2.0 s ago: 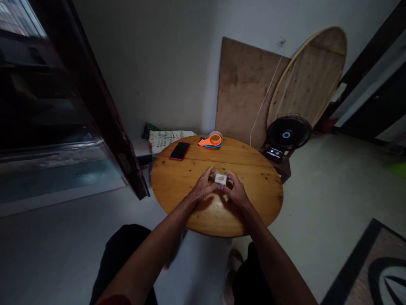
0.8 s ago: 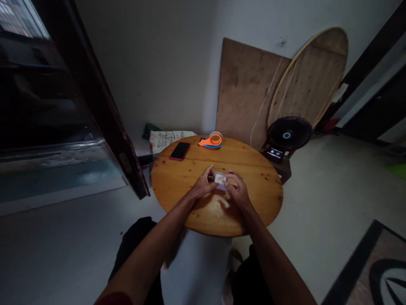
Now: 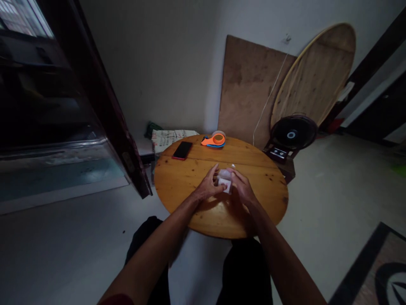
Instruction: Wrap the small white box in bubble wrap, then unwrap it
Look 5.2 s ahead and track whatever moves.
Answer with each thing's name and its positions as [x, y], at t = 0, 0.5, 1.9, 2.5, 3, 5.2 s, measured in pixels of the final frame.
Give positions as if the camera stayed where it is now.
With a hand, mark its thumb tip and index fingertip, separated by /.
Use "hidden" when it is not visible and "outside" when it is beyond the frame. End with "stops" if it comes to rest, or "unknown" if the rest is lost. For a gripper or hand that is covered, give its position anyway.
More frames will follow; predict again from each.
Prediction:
left hand: [227, 188]/[218, 164] [226, 185]/[221, 165] [207, 173]/[208, 174] [212, 175]/[213, 174] unknown
right hand: [232, 173]/[226, 169] [234, 152]/[231, 148] [241, 183]/[241, 174] [235, 170]/[239, 164] [245, 165]/[243, 170] unknown

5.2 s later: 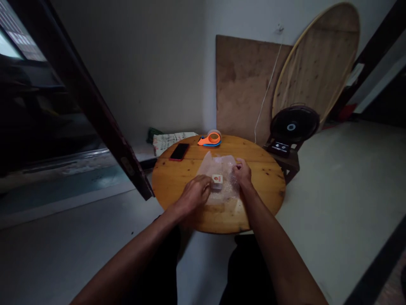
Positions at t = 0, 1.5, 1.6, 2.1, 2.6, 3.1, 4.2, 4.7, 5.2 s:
small white box: [217, 181] [217, 181] [218, 180] [253, 172] stops
left hand: [207, 189]/[214, 185] [223, 196]/[214, 168] [222, 197]/[214, 168] [223, 199]/[215, 170] [223, 198]/[216, 171] [213, 181]/[215, 175] [214, 173]/[210, 166] [213, 183]/[212, 175] [216, 192]/[210, 176]

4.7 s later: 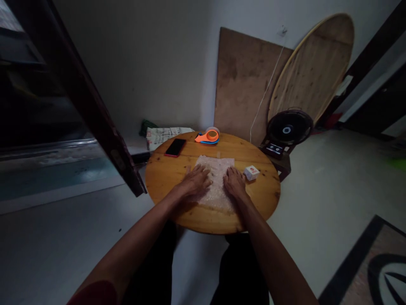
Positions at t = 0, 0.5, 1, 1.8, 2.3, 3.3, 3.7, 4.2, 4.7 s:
small white box: [252, 173] [252, 173] [252, 173] [252, 173] [252, 173] [246, 164] [207, 211] [213, 176] [207, 180]
bubble wrap sheet: [214, 181] [214, 181] [214, 181] [214, 181] [213, 183] [211, 185] [203, 180] [206, 178] [207, 178]
left hand: [210, 182]/[209, 174] [213, 191]/[207, 174] [212, 191]/[206, 173] [211, 188]/[205, 174] [211, 189]/[205, 174] [211, 189]/[203, 176] [209, 187]/[204, 175] [209, 185]/[204, 168] [201, 181]/[202, 166]
right hand: [226, 175]/[227, 169] [230, 174]/[229, 168] [226, 191]/[228, 182] [228, 175]/[229, 170] unknown

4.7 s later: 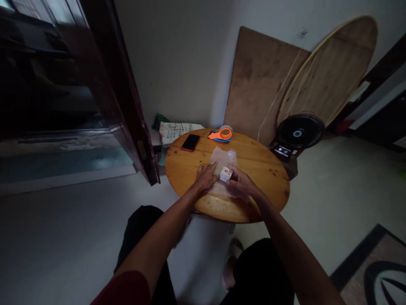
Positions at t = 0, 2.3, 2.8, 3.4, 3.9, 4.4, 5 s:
small white box: [226, 175] [237, 172] stops
bubble wrap sheet: [223, 173] [225, 170] [225, 168] [229, 169] [230, 169] [233, 169] [234, 170]
left hand: [217, 175]/[218, 162] [227, 175]/[226, 175] [226, 177]/[228, 176] [231, 176]/[233, 178] [232, 176]/[229, 175] stops
right hand: [229, 182]/[226, 169] [239, 180]/[233, 180] [239, 178]/[234, 180] [241, 176]/[237, 179] [240, 175]/[236, 176] [242, 175]/[239, 177] [242, 177]/[240, 179]

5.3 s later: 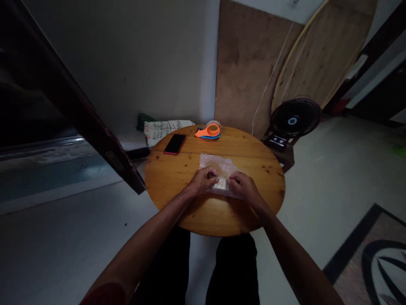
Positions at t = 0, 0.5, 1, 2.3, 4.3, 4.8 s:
bubble wrap sheet: [219, 175] [221, 175] [216, 176] [213, 175] [226, 177] [228, 178]
left hand: [219, 181]/[217, 177] [219, 180]/[218, 178] [214, 177]/[213, 171] [203, 180]/[203, 182] unknown
right hand: [230, 181]/[229, 181] [235, 180]/[230, 175] [220, 185]/[217, 184] [218, 187]/[214, 184] [234, 186]/[229, 175] [238, 185]/[243, 175]

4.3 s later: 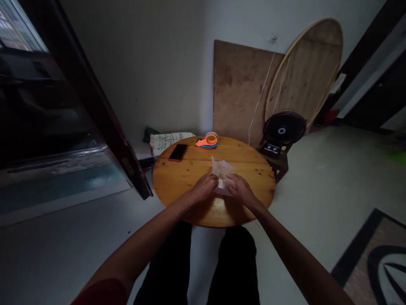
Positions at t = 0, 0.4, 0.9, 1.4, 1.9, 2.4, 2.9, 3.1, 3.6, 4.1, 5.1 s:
small white box: [221, 184] [221, 184] [221, 184] [213, 186] [210, 185] [208, 185] [209, 185] [210, 185] [209, 181] [212, 175] [215, 175]
right hand: [230, 186]/[225, 176] [233, 185]/[238, 177] unknown

